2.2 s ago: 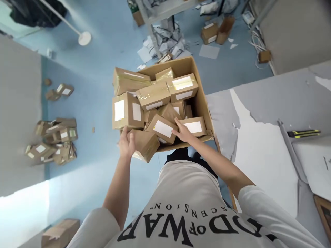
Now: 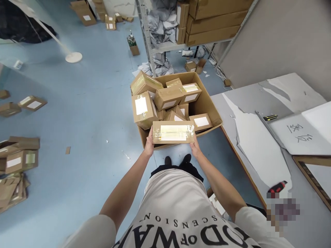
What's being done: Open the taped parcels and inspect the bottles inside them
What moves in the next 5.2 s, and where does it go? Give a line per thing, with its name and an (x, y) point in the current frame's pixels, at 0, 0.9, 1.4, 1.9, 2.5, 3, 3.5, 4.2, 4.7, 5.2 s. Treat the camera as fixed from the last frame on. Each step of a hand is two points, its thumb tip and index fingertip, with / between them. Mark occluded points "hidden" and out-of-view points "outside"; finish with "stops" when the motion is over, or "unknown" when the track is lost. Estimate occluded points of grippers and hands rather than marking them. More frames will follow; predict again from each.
small taped cardboard parcel: (173, 132) (244, 137) (280, 151) (286, 158) (280, 160) (274, 160) (280, 159) (272, 157) stops
right hand: (192, 144)/(193, 127) (260, 158)/(260, 146) unknown

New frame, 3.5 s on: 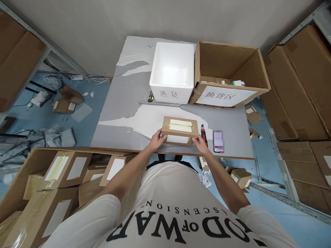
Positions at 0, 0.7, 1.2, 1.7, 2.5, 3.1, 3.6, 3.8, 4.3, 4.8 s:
right hand: (192, 138)/(191, 133) (190, 127)/(188, 130) (190, 131)/(190, 128) unknown

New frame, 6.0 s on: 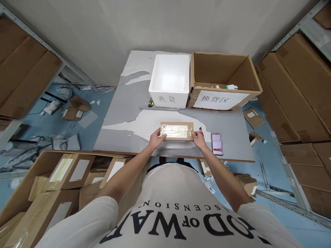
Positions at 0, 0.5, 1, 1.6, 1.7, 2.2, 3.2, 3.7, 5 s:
red and black utility knife: (201, 132) (201, 132) (201, 132) (175, 120) (164, 123) (158, 125) (187, 128) (206, 133) (203, 133)
left hand: (165, 135)/(162, 128) (167, 135)/(160, 128) (169, 139)/(172, 136) (170, 144)/(172, 135) (171, 144)/(172, 134) (170, 146)/(172, 135) (170, 147)/(172, 135) (171, 146)/(172, 134) (177, 142)/(173, 124)
right hand: (192, 132)/(191, 135) (192, 134)/(191, 135) (197, 142)/(200, 138) (186, 128)/(182, 119) (179, 131)/(172, 124) (179, 130)/(169, 128) (205, 132)/(192, 131) (219, 142)/(206, 138) (202, 144)/(200, 138)

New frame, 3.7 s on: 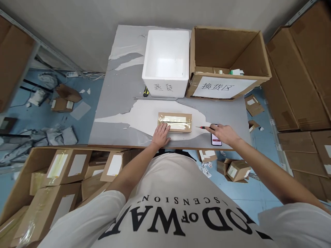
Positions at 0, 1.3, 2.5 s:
red and black utility knife: (209, 129) (202, 131) (202, 145)
left hand: (170, 138)/(170, 127) (176, 134)/(171, 115) (175, 136)/(172, 117)
right hand: (220, 134)/(206, 130) (202, 136)/(200, 130) (201, 150)/(199, 142)

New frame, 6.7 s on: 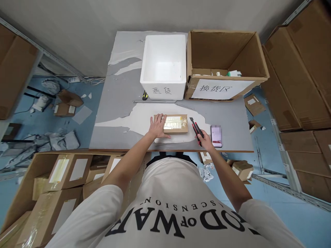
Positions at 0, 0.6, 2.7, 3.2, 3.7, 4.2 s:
red and black utility knife: (197, 131) (196, 127) hidden (197, 130) (191, 135) (191, 135)
left hand: (170, 136)/(166, 115) (173, 136)/(167, 116) (172, 134)/(166, 117) (169, 138)/(171, 130) (170, 145)/(170, 131) (169, 146)/(170, 131)

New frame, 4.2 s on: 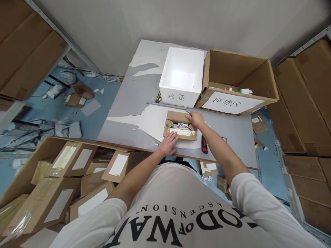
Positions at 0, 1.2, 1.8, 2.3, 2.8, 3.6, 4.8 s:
crumpled white packing paper: (183, 127) (183, 127) (183, 127) (183, 127) (183, 127) (177, 130) (170, 130)
left hand: (176, 150)/(180, 135) (166, 136)/(169, 121) (169, 132)/(170, 124) (175, 135)/(173, 132) (174, 140)/(167, 121) stops
right hand: (186, 115)/(189, 116) (185, 144)/(181, 138) (185, 140)/(182, 136) (187, 134)/(186, 136) (188, 138)/(199, 131) (180, 131)/(183, 123) (171, 132)/(168, 128)

